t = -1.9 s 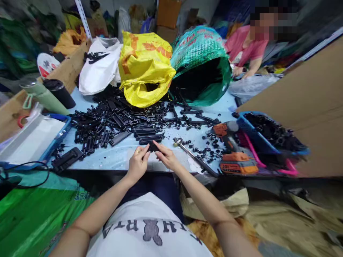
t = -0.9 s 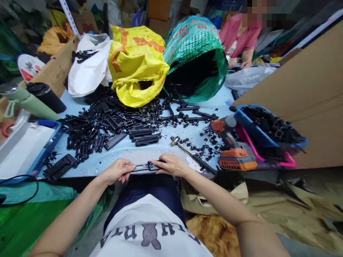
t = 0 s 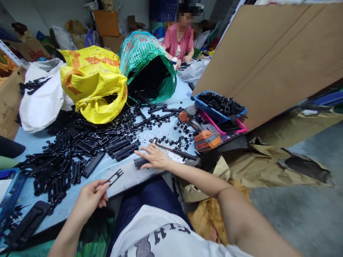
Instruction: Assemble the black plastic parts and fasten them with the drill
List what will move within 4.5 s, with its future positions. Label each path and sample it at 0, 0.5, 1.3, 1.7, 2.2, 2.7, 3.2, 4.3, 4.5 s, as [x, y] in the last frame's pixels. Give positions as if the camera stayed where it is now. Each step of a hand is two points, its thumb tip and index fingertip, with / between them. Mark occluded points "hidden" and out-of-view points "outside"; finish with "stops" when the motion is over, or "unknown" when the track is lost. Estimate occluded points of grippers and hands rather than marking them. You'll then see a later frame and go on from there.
black plastic base plate: [141, 163] [145, 162] [143, 161] [141, 162] [141, 155] [137, 160] [137, 160] [136, 170] [132, 171]
black forked plastic strip: [114, 177] [135, 164] [94, 163] hidden hidden hidden hidden hidden hidden
left hand: [108, 184]/[107, 183] [139, 171]/[136, 161] [95, 171]/[89, 166] [71, 161]/[70, 159] [81, 159]/[78, 161] [119, 174]/[123, 167] [128, 167]/[128, 158] [136, 176]/[143, 166] [130, 172]/[138, 163]
right hand: [143, 169]/[137, 153] [155, 154]/[153, 153] [149, 159]/[145, 152] [142, 167]/[138, 158] [138, 162]/[136, 154] [136, 163]/[133, 156] [136, 163]/[130, 153] [141, 120]/[140, 118] [143, 119]/[144, 115]

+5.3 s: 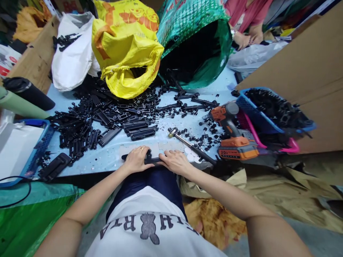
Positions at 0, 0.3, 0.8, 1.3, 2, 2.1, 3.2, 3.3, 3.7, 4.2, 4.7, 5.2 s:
black plastic base plate: [137, 157] [136, 157] [143, 152] [148, 150] [148, 150] [148, 150] [145, 150] [144, 150] [145, 150] [147, 149] [142, 151] [141, 150]
long black plastic arm: [155, 161] [154, 159] [160, 154] [169, 155] [169, 155] [169, 155] [170, 155] stops
left hand: [154, 165]/[151, 152] [153, 164]/[149, 154] [158, 143]/[156, 133] [157, 120]/[157, 118] [157, 117]/[158, 118] [156, 117]/[158, 117] [133, 141]/[134, 139] [130, 146]/[132, 146] [134, 149]/[134, 150] [147, 155]/[150, 149] [138, 156]/[137, 158] [142, 156]/[140, 160]
right hand: [159, 162]/[162, 157] [158, 161]/[161, 156] [163, 156]/[167, 152] [175, 122]/[174, 120] [170, 124]/[170, 123] [167, 130]/[166, 128] [160, 154]/[155, 151] [160, 154]/[155, 151] [158, 156]/[154, 151] [143, 159]/[145, 158] [142, 157]/[139, 149] [144, 152]/[134, 148]

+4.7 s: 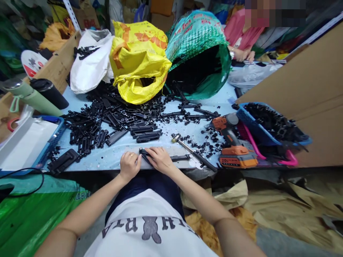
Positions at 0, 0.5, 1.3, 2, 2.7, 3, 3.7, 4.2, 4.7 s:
black plastic base plate: [147, 153] [146, 152] [155, 158] [170, 198] [151, 152] [144, 140] [143, 143] stops
long black plastic arm: [176, 158] [176, 158] [169, 162] [180, 200] hidden hidden hidden hidden hidden
black plastic base plate: hidden hidden hidden hidden hidden hidden [147, 155] [153, 153] [166, 158]
short black plastic support strip: hidden hidden hidden hidden hidden hidden [103, 131] [142, 149] [130, 149]
left hand: [143, 157]/[142, 159] [147, 158]/[144, 162] [158, 157]/[152, 154] [152, 201]/[165, 180] [151, 155]/[156, 148] [146, 144]/[149, 136] [106, 134]/[103, 129] [144, 151]/[145, 143] [133, 150]/[135, 142]
right hand: [147, 159]/[144, 150] [149, 154]/[140, 149] [168, 165]/[177, 162] [166, 170]/[148, 168] [144, 141]/[148, 129] [138, 111]/[142, 110] [158, 155]/[154, 149] [154, 147]/[150, 142] [165, 162]/[165, 152]

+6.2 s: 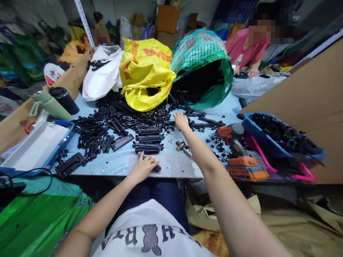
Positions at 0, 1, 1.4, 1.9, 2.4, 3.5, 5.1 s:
black plastic base plate: [150, 161] [145, 163] [143, 167] [146, 165] [160, 161] [157, 161] [169, 197]
long black plastic arm: hidden [171, 152] [159, 173] [162, 171] [176, 168] [176, 168] [181, 194]
left hand: [150, 167]/[160, 164] [155, 165]/[156, 160] [161, 178]/[159, 163] [165, 179]/[162, 165] [175, 141]/[175, 140] [148, 155]/[150, 153] [172, 168]/[176, 167]
right hand: [178, 121]/[175, 119] [173, 160]/[173, 157] [164, 175]/[168, 171] [169, 173]/[172, 169] [190, 138]/[189, 135] [171, 160]/[170, 159] [153, 171]/[146, 165]

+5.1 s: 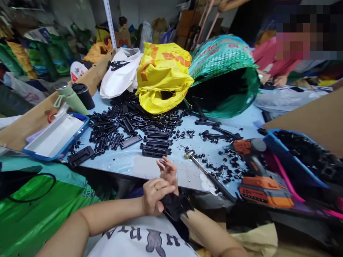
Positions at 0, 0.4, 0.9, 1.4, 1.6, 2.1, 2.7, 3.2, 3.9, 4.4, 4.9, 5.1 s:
black plastic base plate: [173, 205] [154, 158] stops
black plastic base plate: hidden hidden hidden [160, 137] [185, 172] [170, 170] [170, 162] [171, 162] [157, 169] [154, 172] [152, 173] [163, 173]
short black plastic support strip: hidden hidden hidden hidden [116, 127] [160, 164] [164, 161] [166, 158] hidden hidden hidden hidden
long black plastic arm: hidden hidden hidden hidden hidden hidden hidden hidden [215, 135] [170, 180] [168, 180] [174, 180]
left hand: [179, 175]/[183, 174] [158, 165]/[161, 158] [136, 147]/[135, 141] [115, 124]/[115, 124] [121, 129]/[119, 126] [161, 168]/[165, 161] [163, 166]/[168, 156] [165, 164]/[171, 155] [158, 171]/[166, 169] [172, 185]/[168, 169] [169, 187]/[166, 175] [182, 167]/[183, 156]
right hand: [160, 175]/[152, 167] [160, 123]/[158, 123] [141, 112]/[142, 110] [168, 147]/[168, 140] [190, 179]/[189, 169] [173, 168]/[169, 158] [173, 172]/[172, 157] [170, 174]/[175, 157] [215, 134]/[212, 133] [174, 185]/[179, 183] [174, 183]/[178, 180] [178, 184]/[181, 179]

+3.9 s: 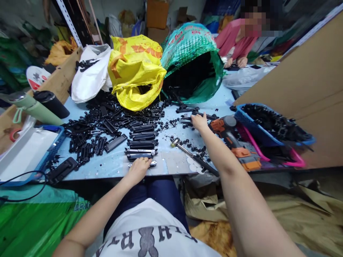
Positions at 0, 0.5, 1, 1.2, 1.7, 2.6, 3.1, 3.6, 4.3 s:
black plastic base plate: [145, 164] [143, 168] [141, 169] [151, 166] [151, 166] [153, 164] [153, 165] [152, 168] [159, 210]
long black plastic arm: [194, 120] [160, 171] [157, 171] [164, 170] [172, 171] [172, 171] [169, 170] [167, 170] [179, 211]
left hand: [146, 166]/[154, 162] [161, 175]/[155, 162] [158, 178]/[154, 167] [167, 156]/[166, 146] [162, 134]/[162, 133] [140, 163]/[141, 161] [162, 177]/[161, 162] [162, 174]/[160, 164] [152, 187]/[151, 195]
right hand: [193, 119]/[191, 118] [163, 175]/[168, 171] [162, 173]/[166, 170] [166, 173]/[169, 167] [188, 140]/[185, 139] [165, 164]/[166, 162] [166, 175]/[163, 164] [167, 174]/[162, 163] [183, 206]/[178, 195]

